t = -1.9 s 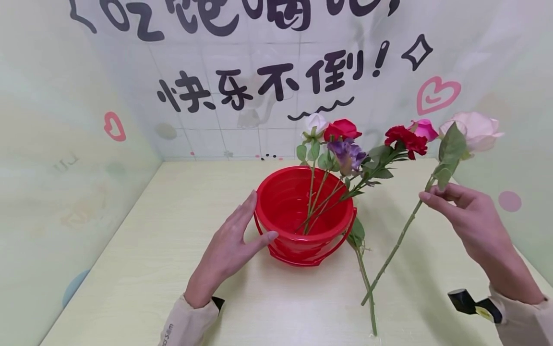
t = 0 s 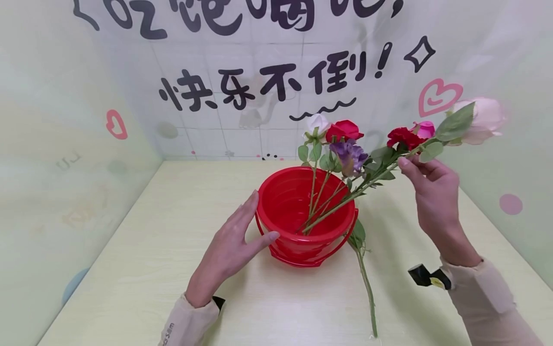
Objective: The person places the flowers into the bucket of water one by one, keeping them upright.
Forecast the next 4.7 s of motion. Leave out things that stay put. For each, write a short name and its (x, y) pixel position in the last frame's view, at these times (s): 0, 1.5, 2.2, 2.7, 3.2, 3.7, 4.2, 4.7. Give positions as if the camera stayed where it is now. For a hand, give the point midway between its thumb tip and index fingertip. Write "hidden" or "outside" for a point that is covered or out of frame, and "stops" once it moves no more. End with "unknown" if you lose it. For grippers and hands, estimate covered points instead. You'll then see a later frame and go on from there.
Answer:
pale pink rose: (397, 163) (357, 185) (347, 189) (343, 192) (342, 193) (345, 192) (348, 192) (351, 191)
right hand: (389, 160) (349, 187) (342, 191) stops

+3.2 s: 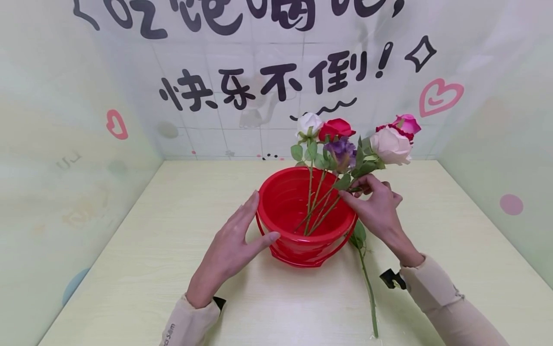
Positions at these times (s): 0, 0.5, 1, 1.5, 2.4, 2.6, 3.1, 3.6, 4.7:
pale pink rose: (342, 193) (346, 192) (348, 193) (351, 192) (357, 192) stops
right hand: (339, 190) (342, 190) (343, 191) (343, 191) (357, 199) (361, 202) (361, 216) (352, 237) (346, 241)

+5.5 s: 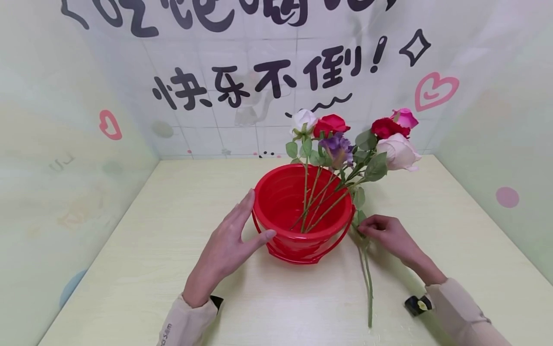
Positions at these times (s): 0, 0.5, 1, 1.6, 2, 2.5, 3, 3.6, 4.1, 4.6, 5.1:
cream rose: (363, 240) (378, 229) (406, 210) (434, 200) (443, 197) (432, 187) (411, 171) (403, 151) (387, 159) (372, 172) (364, 179)
right hand: (351, 229) (368, 218) (396, 202) (429, 188) (438, 181) (427, 176) (406, 160) (402, 140) (382, 150) (367, 167) (358, 179)

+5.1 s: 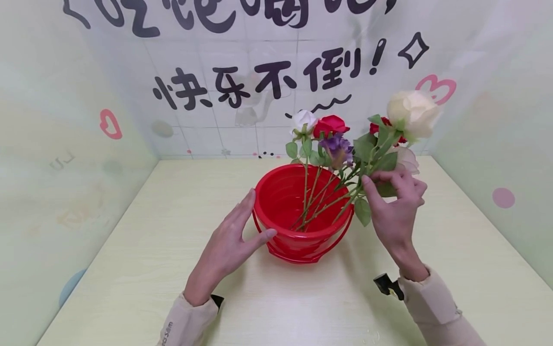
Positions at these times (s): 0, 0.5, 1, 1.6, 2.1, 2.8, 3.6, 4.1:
cream rose: (364, 179) (357, 186) (353, 186) (348, 187) (347, 188) (342, 186) stops
right hand: (358, 179) (350, 187) (346, 189) stops

